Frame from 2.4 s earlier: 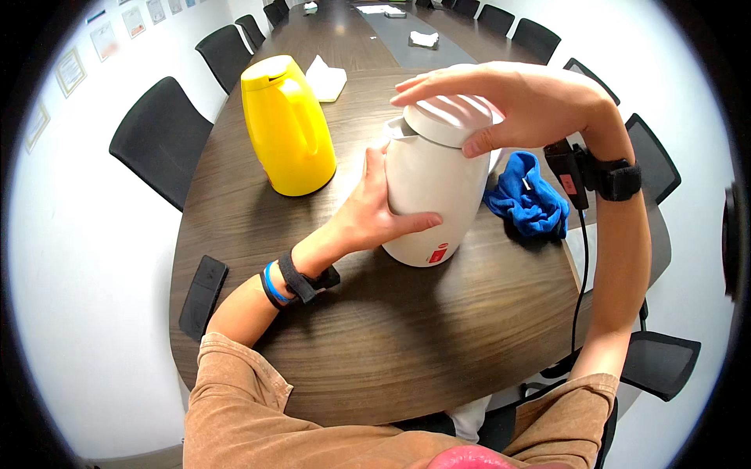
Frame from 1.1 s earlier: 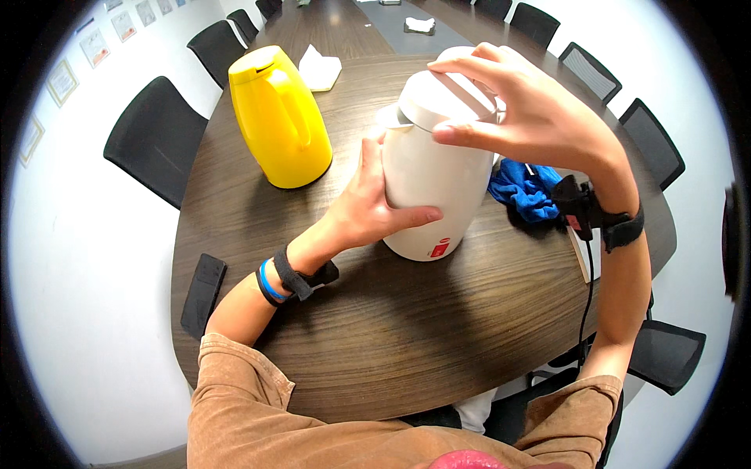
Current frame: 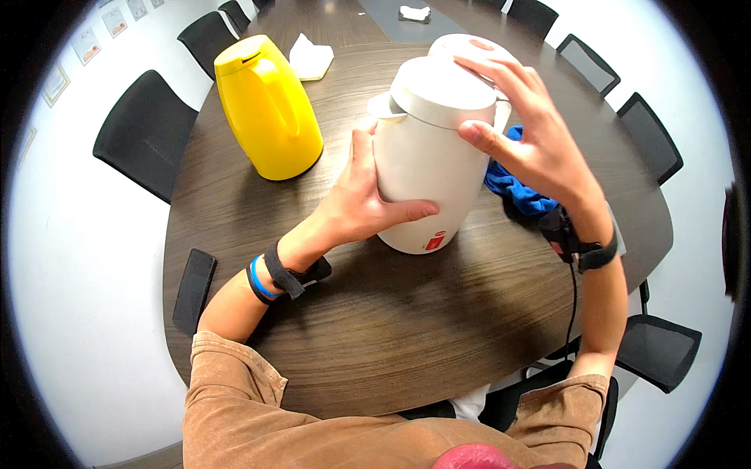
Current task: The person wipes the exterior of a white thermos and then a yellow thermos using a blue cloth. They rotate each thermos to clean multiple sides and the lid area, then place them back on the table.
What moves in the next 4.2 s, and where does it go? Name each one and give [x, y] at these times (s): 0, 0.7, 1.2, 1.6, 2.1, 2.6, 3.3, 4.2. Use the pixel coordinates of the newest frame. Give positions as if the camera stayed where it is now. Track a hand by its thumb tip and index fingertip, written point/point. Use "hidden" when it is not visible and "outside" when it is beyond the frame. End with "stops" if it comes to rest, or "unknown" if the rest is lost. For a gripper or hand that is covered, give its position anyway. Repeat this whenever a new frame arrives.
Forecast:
blue cloth: [516, 188] [511, 161] [500, 117] [500, 168] [497, 162] [508, 153] [501, 155] [501, 152]
left hand: [432, 212]/[391, 120] [427, 200]/[388, 111] [425, 200]/[385, 114] [417, 202]/[389, 114] [409, 206]/[382, 114] [414, 203]/[385, 111] [413, 200]/[383, 113] [418, 205]/[386, 116]
right hand: [457, 135]/[468, 64] [518, 187]/[521, 154] [489, 129]/[505, 62] [501, 158]/[489, 121] [488, 157]/[468, 111] [500, 113]/[494, 54] [493, 117]/[490, 78] [498, 109]/[490, 73]

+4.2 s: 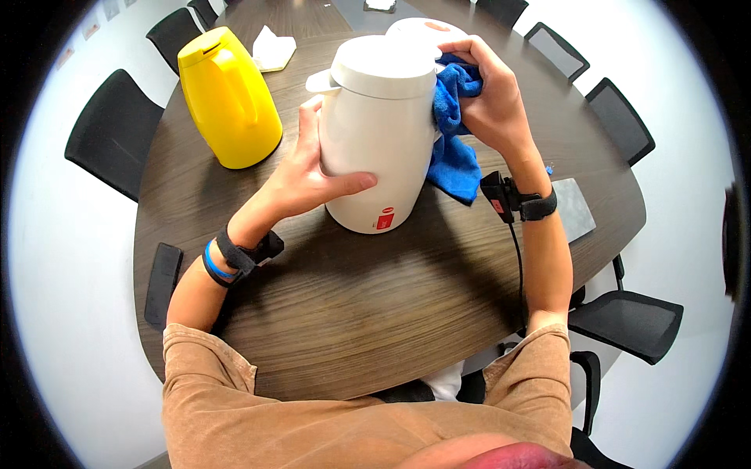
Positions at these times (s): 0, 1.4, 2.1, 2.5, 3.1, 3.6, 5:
blue cloth: [453, 123] [459, 122] [463, 158] [473, 163] [503, 101] [476, 120] [447, 197]
left hand: [373, 181]/[339, 97] [375, 195]/[344, 102] [375, 192]/[348, 101] [372, 190]/[348, 99] [381, 191]/[354, 101] [375, 195]/[345, 101] [367, 189]/[342, 99]
right hand: [452, 84]/[442, 49] [458, 105]/[464, 89] [457, 140]/[460, 125] [465, 146]/[475, 126] [515, 71]/[528, 48] [476, 85]/[460, 62] [431, 163]/[420, 149]

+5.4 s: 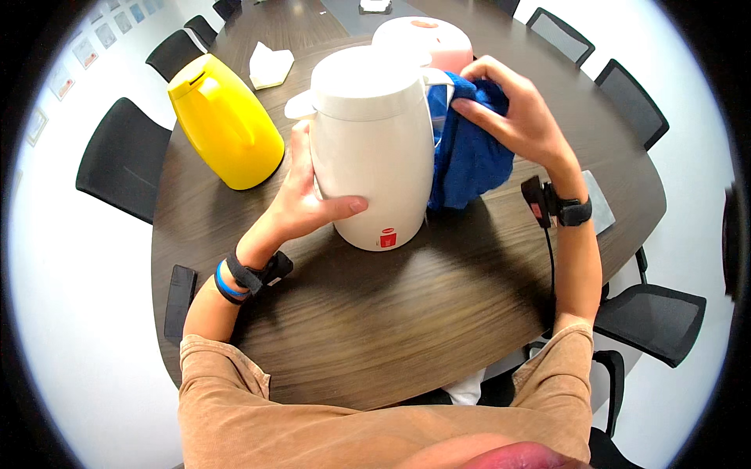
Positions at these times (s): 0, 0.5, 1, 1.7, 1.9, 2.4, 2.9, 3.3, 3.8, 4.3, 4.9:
blue cloth: [472, 147] [466, 131] [472, 151] [466, 197] [473, 171] [472, 143] [463, 186] [466, 195] [467, 140] [451, 203] [459, 206]
left hand: [365, 205]/[337, 118] [366, 213]/[341, 125] [359, 206]/[334, 119] [359, 203]/[331, 116] [360, 204]/[333, 117] [361, 204]/[331, 116] [358, 204]/[331, 118] [359, 205]/[337, 119] [361, 204]/[328, 116] [366, 201]/[328, 118] [377, 194]/[334, 105]
right hand: [458, 107]/[463, 87] [444, 104]/[428, 74] [444, 110]/[437, 65] [452, 168]/[447, 160] [464, 133]/[456, 114] [436, 98]/[428, 65] [439, 152]/[430, 134] [446, 161]/[436, 142] [439, 93]/[445, 56] [430, 163]/[413, 144] [454, 194]/[447, 153]

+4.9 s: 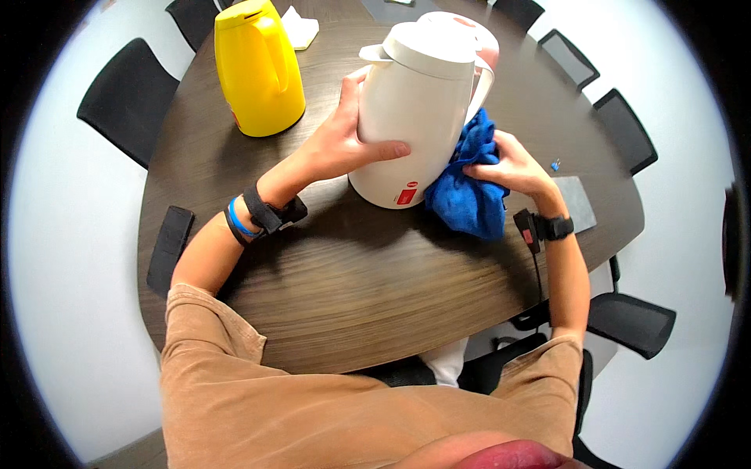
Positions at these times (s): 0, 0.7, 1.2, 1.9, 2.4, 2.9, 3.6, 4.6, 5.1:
blue cloth: [468, 182] [481, 139] [497, 128] [464, 169] [455, 191] [471, 120] [492, 108] [469, 174] [486, 144]
left hand: [405, 153]/[379, 69] [410, 150]/[378, 68] [414, 148]/[376, 69] [407, 139]/[367, 68] [418, 149]/[377, 84] [405, 135]/[374, 88] [394, 116]/[368, 94] [412, 132]/[388, 91] [386, 97]/[386, 92]
right hand: [467, 169]/[462, 134] [473, 156]/[467, 117] [491, 134]/[502, 101] [459, 152]/[464, 108] [438, 206]/[430, 131] [450, 148]/[461, 73] [467, 140]/[476, 76] [444, 201]/[438, 140] [455, 157]/[461, 100]

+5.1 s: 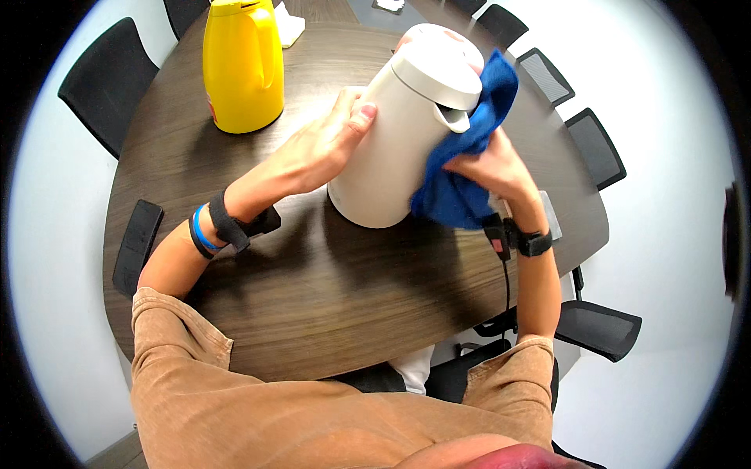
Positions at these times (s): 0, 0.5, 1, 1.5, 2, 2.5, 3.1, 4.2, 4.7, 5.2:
white thermos jug: [401, 131] [400, 143] [403, 144] [400, 143] [400, 141] [400, 138] [395, 139] [381, 142] [392, 145] [404, 146]
blue cloth: [464, 158] [446, 212] [478, 158] [464, 182] [451, 203] [451, 200] [463, 174] [457, 180] [434, 220] [440, 220]
left hand: [371, 105]/[368, 99] [381, 128]/[363, 100] [388, 149]/[359, 73] [392, 155]/[348, 79] [395, 157]/[348, 76] [397, 152]/[339, 78] [383, 147]/[343, 73] [345, 148]/[309, 122] [353, 155]/[315, 127] [362, 156]/[315, 124]
right hand: [432, 169]/[441, 113] [431, 213]/[438, 146] [432, 201]/[433, 155] unknown

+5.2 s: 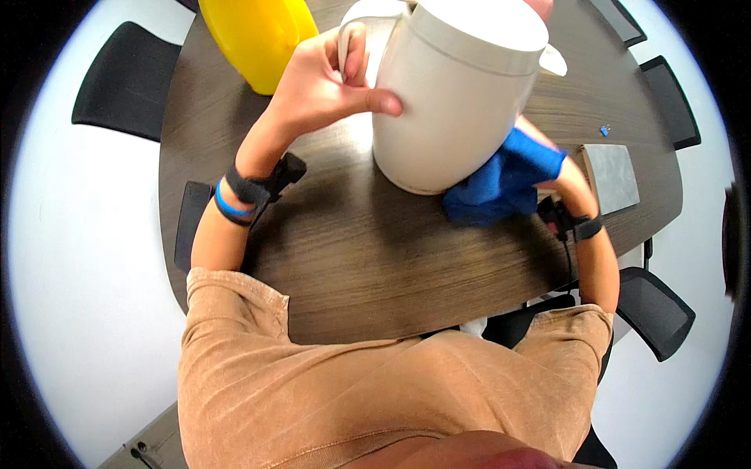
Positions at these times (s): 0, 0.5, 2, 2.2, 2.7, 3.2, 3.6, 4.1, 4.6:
white thermos jug: [452, 94] [461, 90] [454, 76] [450, 74] [466, 70] [462, 67] [468, 72] [451, 70] [453, 73]
blue cloth: [502, 179] [526, 146] [536, 135] [486, 187] [538, 137] [515, 154] [499, 168] [523, 119] [526, 142]
left hand: [402, 109]/[339, 79] [419, 117]/[362, 88] [381, 173]/[408, 89] [379, 145]/[420, 83] [419, 143]/[431, 96] [410, 138]/[425, 88] [400, 121]/[412, 81] [419, 133]/[402, 29] [436, 143]/[406, 40]
right hand: [496, 137]/[481, 85] [514, 120]/[540, 21] [535, 79]/[512, 36] [481, 142]/[481, 77] [522, 98]/[534, 25] [499, 127]/[498, 62] [487, 141]/[497, 66] [520, 75]/outside [525, 124]/[516, 38]

